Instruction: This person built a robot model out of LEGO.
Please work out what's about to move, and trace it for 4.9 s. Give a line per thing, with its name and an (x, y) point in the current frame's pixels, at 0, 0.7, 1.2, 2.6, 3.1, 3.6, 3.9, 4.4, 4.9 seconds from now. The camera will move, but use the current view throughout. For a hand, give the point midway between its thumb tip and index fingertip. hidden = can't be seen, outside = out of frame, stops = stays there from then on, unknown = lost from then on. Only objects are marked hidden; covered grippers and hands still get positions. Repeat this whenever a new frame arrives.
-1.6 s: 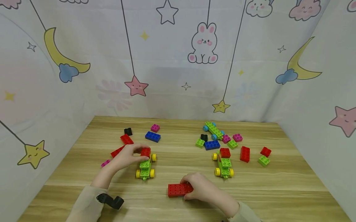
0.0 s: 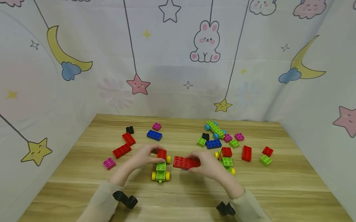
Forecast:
long red brick: (190, 163) (188, 151) (188, 151) (187, 154) (187, 154) (187, 154) (185, 153) stops
green brick car with yellow wheels: (161, 166) (173, 169) stops
left hand: (163, 155) (175, 158) (175, 158) (175, 159) (172, 152) stops
right hand: (184, 164) (181, 152) (181, 151) (179, 155) (179, 154) (179, 154) (174, 154) stops

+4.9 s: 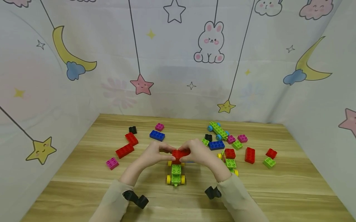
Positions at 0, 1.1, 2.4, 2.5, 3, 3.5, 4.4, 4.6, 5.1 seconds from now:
left hand: (174, 153) (173, 153) (173, 153) (173, 153) (173, 153) (173, 154) (174, 154) (175, 153) (184, 149)
right hand: (175, 155) (175, 155) (175, 155) (175, 155) (175, 155) (175, 156) (175, 154) (177, 151) (191, 143)

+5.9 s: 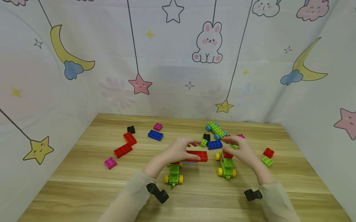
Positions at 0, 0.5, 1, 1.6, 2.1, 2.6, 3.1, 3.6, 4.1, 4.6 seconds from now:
green brick car with yellow wheels: (227, 164) (227, 164) (227, 164) (214, 168) (206, 170) stops
right hand: (217, 143) (222, 150) (222, 151) (209, 154) (200, 157) stops

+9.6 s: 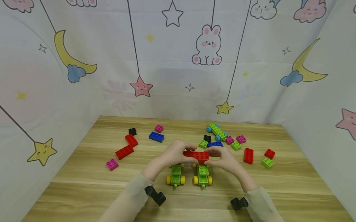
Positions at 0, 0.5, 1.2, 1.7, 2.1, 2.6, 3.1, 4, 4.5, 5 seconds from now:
small black brick: (132, 131) (132, 131) (132, 131) (132, 131) (132, 131) (132, 131) (132, 130) (134, 123) (147, 126) (160, 133)
left hand: (194, 154) (179, 142) (140, 125) (133, 123) (133, 123) (133, 127) (134, 129) (136, 123) (148, 126) (161, 134)
right hand: (201, 156) (194, 155) stops

